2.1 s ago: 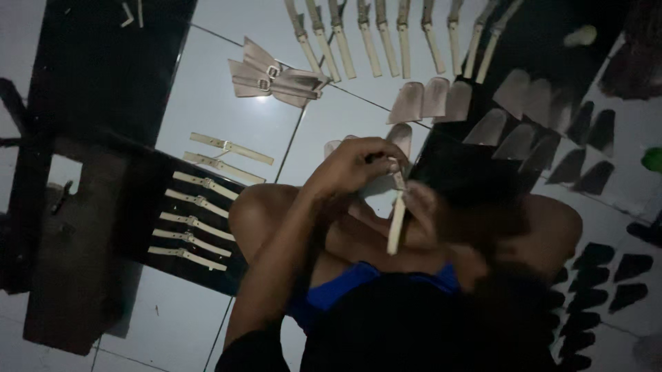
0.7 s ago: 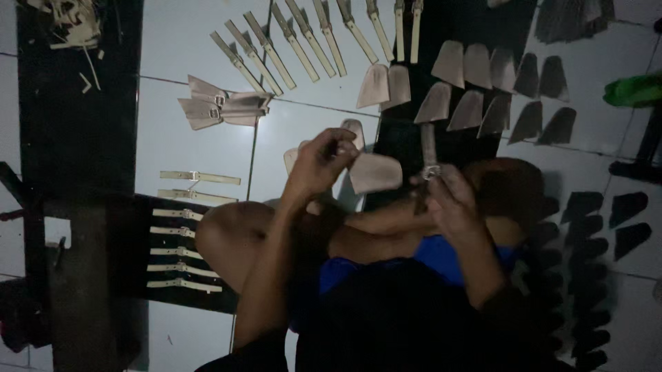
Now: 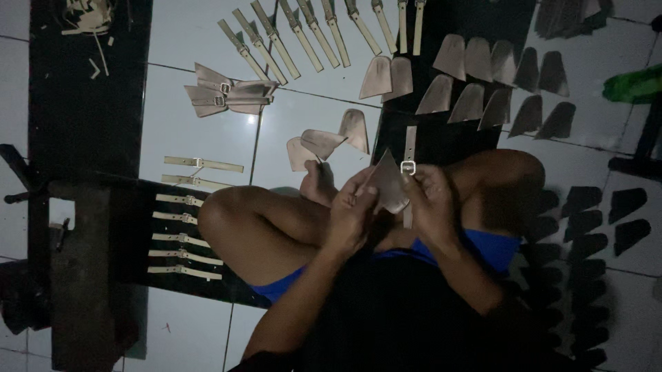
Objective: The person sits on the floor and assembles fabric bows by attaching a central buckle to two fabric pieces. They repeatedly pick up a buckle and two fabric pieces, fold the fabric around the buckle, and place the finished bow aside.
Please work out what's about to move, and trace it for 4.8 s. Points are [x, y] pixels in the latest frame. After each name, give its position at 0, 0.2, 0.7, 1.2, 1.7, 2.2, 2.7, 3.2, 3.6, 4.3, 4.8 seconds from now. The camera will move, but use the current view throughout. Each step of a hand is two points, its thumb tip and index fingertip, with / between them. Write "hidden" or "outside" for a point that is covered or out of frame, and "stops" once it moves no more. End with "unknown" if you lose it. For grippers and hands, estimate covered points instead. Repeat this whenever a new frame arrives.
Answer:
beige strap with buckle: [409, 168] [405, 173] [382, 190] [380, 188] [379, 189] [378, 189] [378, 187] [377, 184] [368, 197] [331, 198] [303, 171]
beige fabric piece: [387, 183] [373, 170] [377, 165] [371, 164] [371, 164] [369, 163] [369, 161] [368, 159] [357, 181] [308, 171] [278, 149]
left hand: [371, 189]/[374, 170] [353, 171]/[358, 153] [356, 167]/[362, 150] [354, 158]/[358, 146] [355, 159]/[358, 147] [352, 160]/[357, 149] [350, 158]/[355, 149] [352, 160]/[354, 150] [365, 194]/[365, 191] [310, 181]/[310, 172] [291, 165]/[294, 158]
right hand: [405, 175]/[406, 169] [411, 184]/[406, 177] [393, 198]/[385, 194] [391, 202]/[388, 194] [390, 203]/[388, 193] [388, 202]/[390, 192] [389, 201]/[383, 186] [383, 189]/[379, 188] [375, 202]/[375, 197] [380, 94]/[402, 86] [359, 131]/[374, 118]

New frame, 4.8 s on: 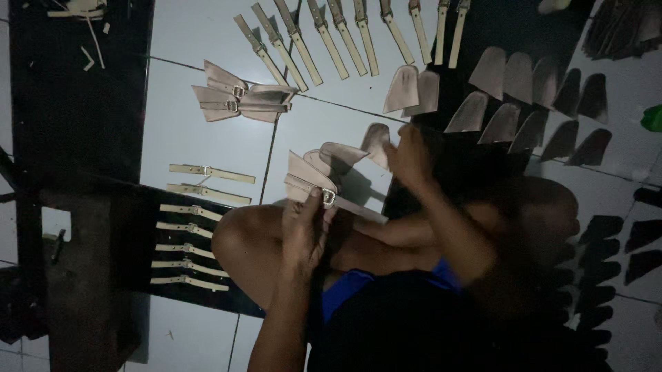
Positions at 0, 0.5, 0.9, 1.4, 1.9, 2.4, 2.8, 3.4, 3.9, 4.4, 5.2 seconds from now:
beige strap with buckle: [329, 197] [330, 196] [369, 198] [393, 210] [393, 214] [390, 213] [383, 212] [382, 225] [377, 217] [374, 205] [224, 130]
beige fabric piece: [307, 181] [301, 183] [337, 194] [358, 205] [360, 208] [355, 203] [350, 203] [349, 215] [345, 206] [347, 198] [205, 130]
beige fabric piece: [376, 144] [406, 169] [444, 206] [463, 236] [460, 233] [461, 239] [451, 234] [446, 229] [435, 219] [420, 203] [253, 132]
left hand: [316, 191]/[318, 181] [319, 198]/[323, 187] [363, 209]/[362, 194] [391, 215]/[389, 206] [391, 221]/[385, 204] [401, 220]/[392, 209] [397, 215]/[390, 212] [410, 225]/[402, 223] [402, 218]/[385, 206] [327, 210]/[346, 204] [179, 167]/[152, 164]
right hand: [383, 142]/[400, 129] [407, 169]/[413, 162] [448, 197]/[447, 185] [452, 216]/[446, 203] [451, 220]/[445, 209] [449, 221]/[442, 210] [443, 227]/[436, 208] [439, 221]/[431, 215] [445, 204]/[441, 205] [446, 187]/[436, 198] [343, 165]/[339, 161]

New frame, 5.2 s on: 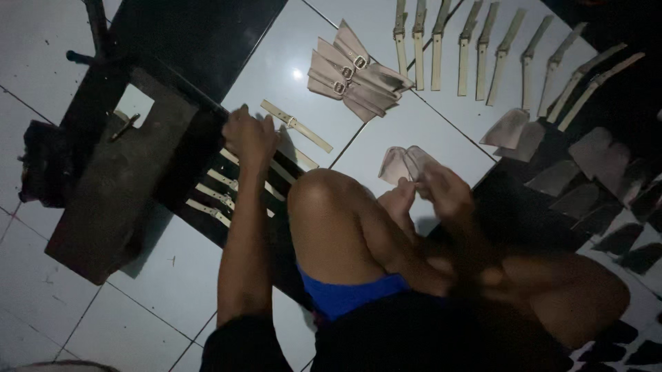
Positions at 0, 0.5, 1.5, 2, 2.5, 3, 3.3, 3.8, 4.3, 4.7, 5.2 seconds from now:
beige strap with buckle: [294, 124] [397, 166] [527, 243] [520, 231] [512, 238] [499, 245] [501, 246] [495, 237] [503, 241] [504, 243] [497, 240]
beige fabric piece: [505, 128] [505, 128] [502, 127] [519, 228] [516, 211] [532, 226] [538, 229] [526, 222] [533, 223] [528, 223] [526, 222]
left hand: [269, 116]/[245, 104] [374, 166]/[378, 153] [474, 136]/[470, 131] [500, 205]/[492, 201] [499, 216]/[495, 210] [502, 220]/[506, 205] [507, 218]/[512, 205] [506, 207]/[502, 200] [515, 209]/[512, 197] [494, 205]/[496, 194] [492, 203]/[496, 204]
right hand: [430, 172]/[423, 167] [440, 210]/[446, 184] [550, 252]/[528, 237] [535, 246]/[530, 238] [519, 253]/[509, 243] [509, 263]/[498, 251] [510, 263]/[497, 252] [506, 262]/[504, 252] [510, 261]/[508, 251] [519, 263]/[516, 252] [512, 260]/[507, 249]

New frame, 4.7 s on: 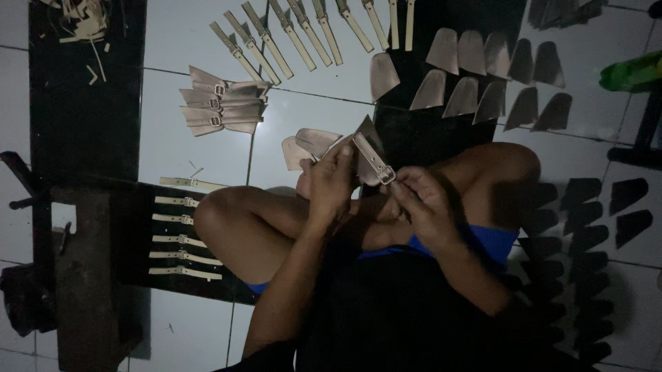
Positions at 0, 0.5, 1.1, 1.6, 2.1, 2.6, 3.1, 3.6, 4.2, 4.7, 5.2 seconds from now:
beige strap with buckle: [386, 175] [381, 176] [376, 175] [375, 176] [376, 177] [378, 181] [383, 184] [387, 184] [384, 189] [390, 192] [376, 208]
beige fabric piece: [370, 149] [371, 149] [366, 147] [365, 149] [366, 150] [372, 154] [377, 161] [377, 168] [376, 165] [377, 170] [362, 185]
left hand: [348, 147]/[359, 138] [349, 146]/[363, 145] [345, 143]/[358, 140] [350, 145]/[357, 141] [357, 148]/[360, 140] [362, 153]/[364, 149] [365, 162]/[360, 144] [355, 175]/[362, 153] [356, 162]/[356, 158] [355, 168]/[347, 152] [364, 187]/[366, 186]
right hand: [395, 186]/[391, 178] [390, 186]/[387, 179] [387, 188]/[384, 181] [386, 187]/[384, 181] [386, 186]/[383, 181] [382, 187]/[376, 186] [385, 188]/[382, 190] [386, 184]/[385, 186] [389, 188]/[384, 187] [390, 194]/[384, 195] [380, 210]/[375, 208]

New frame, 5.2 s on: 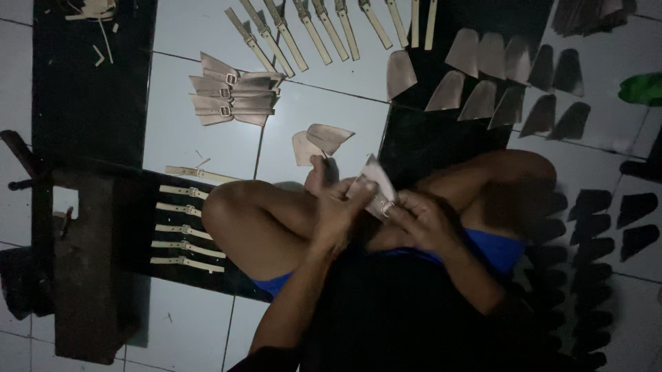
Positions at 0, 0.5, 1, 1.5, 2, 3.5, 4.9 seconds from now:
beige strap with buckle: [385, 208] [359, 208] [318, 201] [316, 156] [346, 160] [344, 164] [343, 170]
beige fabric piece: [372, 184] [342, 187] [298, 186] [283, 159] [316, 156] [316, 158] [314, 164]
beige fabric piece: [328, 137] [328, 137] [331, 134] [376, 148] [399, 158] [396, 166] [395, 163]
left hand: [374, 187]/[376, 185] [328, 187]/[330, 186] [293, 185]/[292, 171] [300, 161]/[296, 148] [336, 167]/[336, 157] [351, 166]/[353, 168] [362, 171]/[351, 164]
right hand: [389, 210]/[383, 207] [364, 207]/[362, 197] [340, 150]/[355, 130] [395, 147]/[390, 140] [412, 157]/[409, 151] [410, 171]/[407, 165] [405, 158]/[393, 159]

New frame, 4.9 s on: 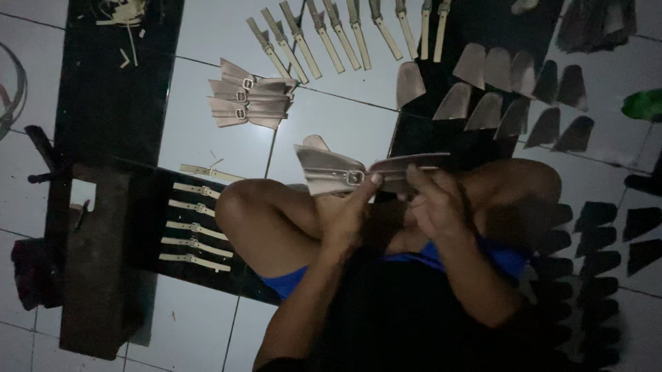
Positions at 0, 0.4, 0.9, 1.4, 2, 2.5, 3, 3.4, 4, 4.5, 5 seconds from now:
beige strap with buckle: [355, 178] [369, 173] [355, 182] [239, 124] [233, 106] stops
beige strap with buckle: [213, 173] [213, 173] [213, 173] [213, 173] [208, 166] [382, 168] [427, 186] [419, 181] [441, 198] [449, 184] [426, 183]
beige fabric piece: [327, 172] [343, 172] [330, 181] [214, 123] [218, 104] stops
beige fabric piece: [405, 172] [412, 164] [394, 170] [272, 122] [260, 110] stops
beige fabric piece: [314, 143] [314, 143] [314, 143] [314, 143] [314, 143] [317, 141] [318, 140] [326, 126] [355, 134] stops
beige fabric piece: [410, 84] [410, 84] [410, 84] [410, 84] [410, 84] [410, 84] [410, 84] [410, 84] [408, 82] [421, 127] [420, 152]
left hand: [375, 177]/[364, 171] [330, 169]/[349, 165] [308, 177]/[328, 170] [159, 199]/[171, 182] [188, 156]/[182, 160] [321, 143]/[315, 121] [324, 145]/[317, 131] [329, 137]/[326, 126] [422, 105]/[428, 95] [403, 126]/[406, 118] [400, 151]/[407, 129]
right hand: [415, 167]/[404, 168] [435, 151]/[422, 155] [408, 149]/[395, 151] [286, 121]/[285, 117] [386, 175]/[381, 174] [368, 170]/[366, 159] [425, 191]/[425, 180] [421, 184]/[417, 171] [447, 197]/[440, 192] [456, 184]/[452, 176] [433, 189]/[428, 175]

